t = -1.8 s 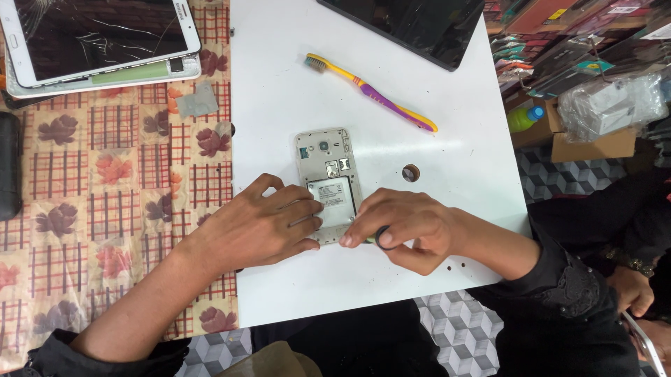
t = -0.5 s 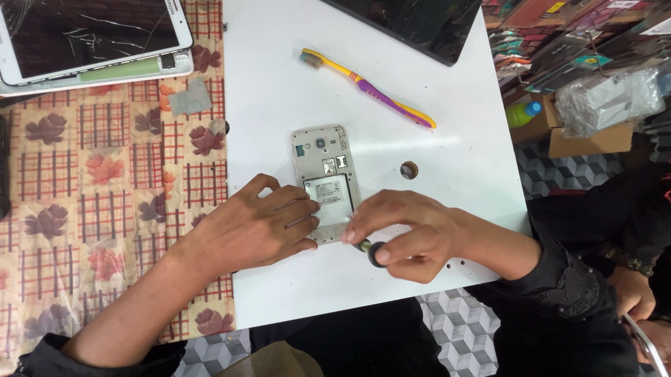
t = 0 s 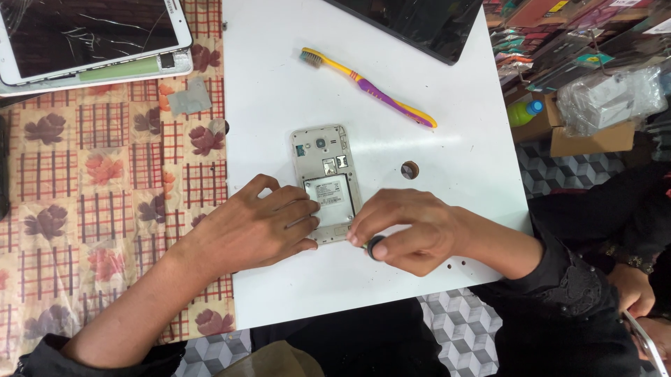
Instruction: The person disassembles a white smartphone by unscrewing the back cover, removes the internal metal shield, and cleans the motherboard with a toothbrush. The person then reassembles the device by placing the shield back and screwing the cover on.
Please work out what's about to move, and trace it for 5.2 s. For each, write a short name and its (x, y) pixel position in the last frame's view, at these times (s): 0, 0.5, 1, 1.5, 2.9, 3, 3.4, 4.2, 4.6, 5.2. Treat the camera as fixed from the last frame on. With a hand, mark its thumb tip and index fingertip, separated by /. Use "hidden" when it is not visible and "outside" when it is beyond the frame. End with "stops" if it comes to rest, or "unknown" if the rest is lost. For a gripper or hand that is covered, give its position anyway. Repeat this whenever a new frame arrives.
green and black screwdriver: (372, 247) (393, 250) (417, 190) (424, 178) (405, 192) (404, 192) (402, 196) (392, 204) (377, 222) (336, 258)
white phone rear frame: (326, 180) (326, 180) (323, 179) (330, 176) (325, 177) (326, 176) (330, 187) (330, 187) (330, 187) (332, 166)
left hand: (313, 248)/(306, 225) (318, 253)/(315, 230) (324, 240)/(335, 227) (347, 243)/(343, 235) (329, 231)/(338, 226) (329, 231)/(336, 227) (262, 172)/(286, 164) (188, 143)/(197, 136) (305, 189)/(311, 167) (323, 232)/(337, 216)
right hand: (368, 245)/(369, 250) (363, 255)/(396, 256) (395, 200)/(453, 182) (400, 187)/(457, 174) (382, 199)/(423, 188) (381, 202)/(420, 193) (381, 203)/(418, 192) (375, 214)/(405, 198) (364, 239)/(395, 207) (329, 263)/(330, 270)

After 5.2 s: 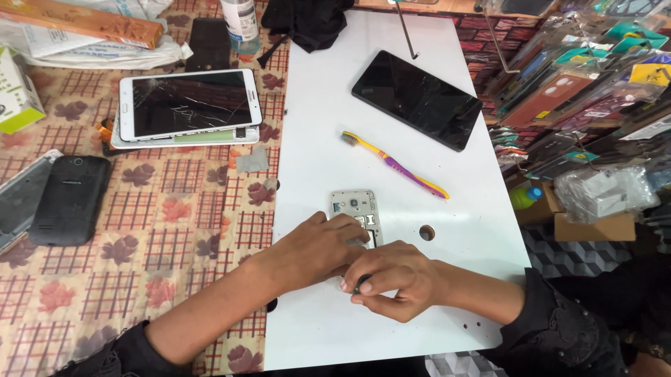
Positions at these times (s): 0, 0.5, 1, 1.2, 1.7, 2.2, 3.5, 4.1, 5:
green and black screwdriver: (362, 284) (360, 283) (359, 283) (356, 281) (359, 278) (353, 275) (362, 276) (363, 273) (402, 252)
right hand: (354, 294)/(359, 286) (352, 291)/(361, 282) (352, 285)/(356, 282) (351, 291)/(357, 284) (362, 300)/(364, 281) (356, 282)/(356, 275) (369, 281)/(364, 273) (364, 284)/(361, 264) (375, 266)/(423, 240)

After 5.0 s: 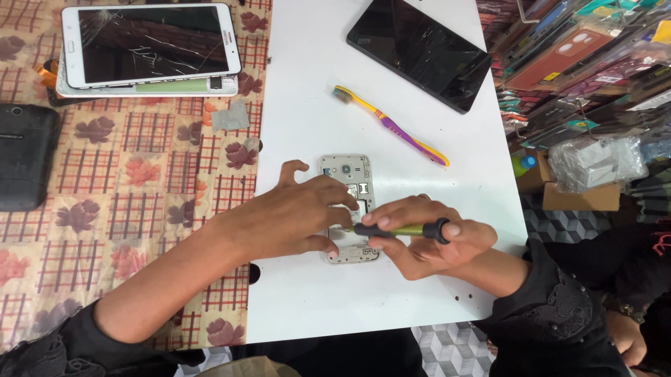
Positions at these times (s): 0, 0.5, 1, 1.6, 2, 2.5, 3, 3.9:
green and black screwdriver: (404, 229) (399, 208) (389, 199) (391, 205) (386, 246) (376, 236) (373, 236) (373, 223)
white phone rear frame: (351, 201) (347, 201) (347, 201) (347, 201) (336, 194) (327, 190) stops
black phone chassis with white label: hidden (347, 219) (347, 219) (347, 219) (337, 211) (327, 206) stops
left hand: (333, 251)/(345, 233) (210, 177)/(211, 171) (218, 169)/(224, 171) (290, 188)/(280, 155) (339, 253)/(342, 173) (325, 247)/(330, 170) stops
right hand: (370, 241)/(431, 219) (372, 215)/(429, 199) (367, 211)/(414, 185) (368, 215)/(422, 188) (365, 249)/(401, 235) (360, 241)/(379, 229) (360, 242)/(372, 232) (381, 229)/(384, 212)

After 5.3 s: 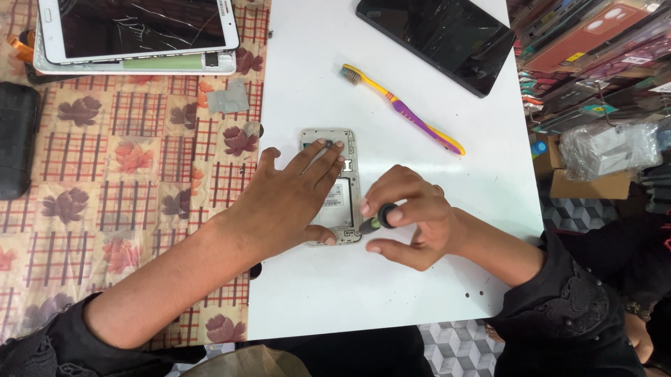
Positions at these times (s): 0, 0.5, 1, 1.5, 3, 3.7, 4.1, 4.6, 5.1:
green and black screwdriver: (377, 221) (381, 229) (383, 220) (383, 231) (411, 219) (407, 196) (392, 180) (386, 179) (405, 179)
white phone rear frame: (332, 183) (334, 183) (332, 183) (332, 184) (334, 179) (330, 184) (330, 184) (332, 186) (331, 212)
black phone chassis with white label: (335, 201) (337, 201) (335, 201) (337, 202) (339, 214) (330, 201) (330, 201) (333, 203) (330, 234)
left hand: (329, 245)/(335, 161) (330, 246)/(336, 161) (330, 247)/(334, 162) (330, 245)/(336, 161) (325, 210)/(333, 205) (215, 167)/(225, 165) (275, 165)/(251, 148) (323, 215)/(331, 129) (318, 239)/(319, 154)
right hand: (371, 242)/(392, 219) (373, 236)/(390, 228) (387, 229)/(394, 206) (373, 241)/(391, 234) (388, 226)/(449, 220) (385, 209)/(431, 182) (375, 192)/(408, 165) (370, 191)/(396, 166) (385, 185)/(435, 172)

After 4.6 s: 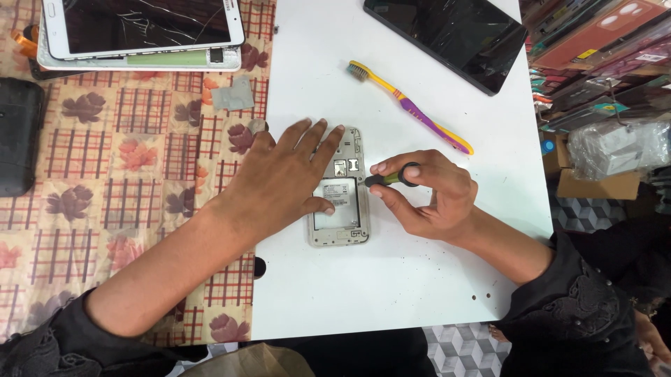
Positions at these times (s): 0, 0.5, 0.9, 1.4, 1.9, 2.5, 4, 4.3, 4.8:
green and black screwdriver: (392, 178) (411, 178) (402, 142) (413, 166) (409, 167) (398, 169) (390, 180) (390, 177) (417, 152)
white phone rear frame: (338, 184) (336, 210) (343, 210) (367, 168) (364, 169) (355, 177) (354, 194) stops
black phone chassis with white label: (339, 201) (335, 232) (341, 233) (362, 202) (356, 203) (352, 207) (355, 222) (356, 221) (351, 216)
left hand: (328, 213)/(338, 126) (323, 237)/(325, 152) (336, 235)/(350, 142) (352, 184)/(333, 146) (350, 184)/(323, 162) (345, 191)/(318, 158) (340, 205)/(323, 133) (341, 206)/(321, 132) (339, 200)/(314, 127)
right hand: (376, 189)/(403, 165) (391, 184)/(443, 172) (370, 178)/(390, 122) (367, 178)/(387, 139) (367, 179)/(393, 144) (360, 184)/(381, 149) (360, 196)/(373, 138) (361, 198)/(374, 134) (377, 154)/(385, 114)

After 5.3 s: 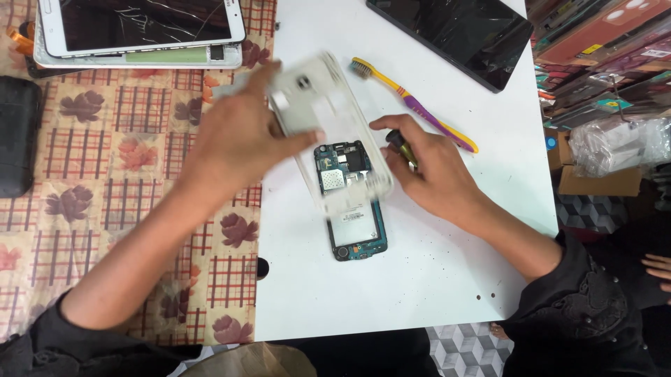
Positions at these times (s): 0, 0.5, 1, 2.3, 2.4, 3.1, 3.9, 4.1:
green and black screwdriver: (405, 150) (382, 164) hidden hidden hidden hidden hidden hidden
white phone rear frame: (329, 134) (292, 79) (299, 89) stops
phone motherboard: (342, 167) (342, 167) (342, 167) (342, 167) (342, 167) (342, 167) (369, 124) (375, 126)
small blue circuit board with long strip: (367, 247) (367, 247) hidden hidden (360, 269) (390, 135) (389, 101) (389, 101)
left hand: (313, 140)/(271, 67) (271, 89)/(236, 44) (342, 197)/(335, 150) (308, 181)/(309, 179) (307, 182)/(308, 180) (311, 176)/(314, 172) (329, 211)/(339, 146) (324, 210)/(331, 151)
right hand: (386, 155)/(381, 126) (363, 174)/(356, 151) (354, 260)/(332, 242) (365, 254)/(336, 248) (367, 271)/(346, 253) (379, 160)/(376, 139) (395, 141)/(383, 125) (404, 136)/(391, 119)

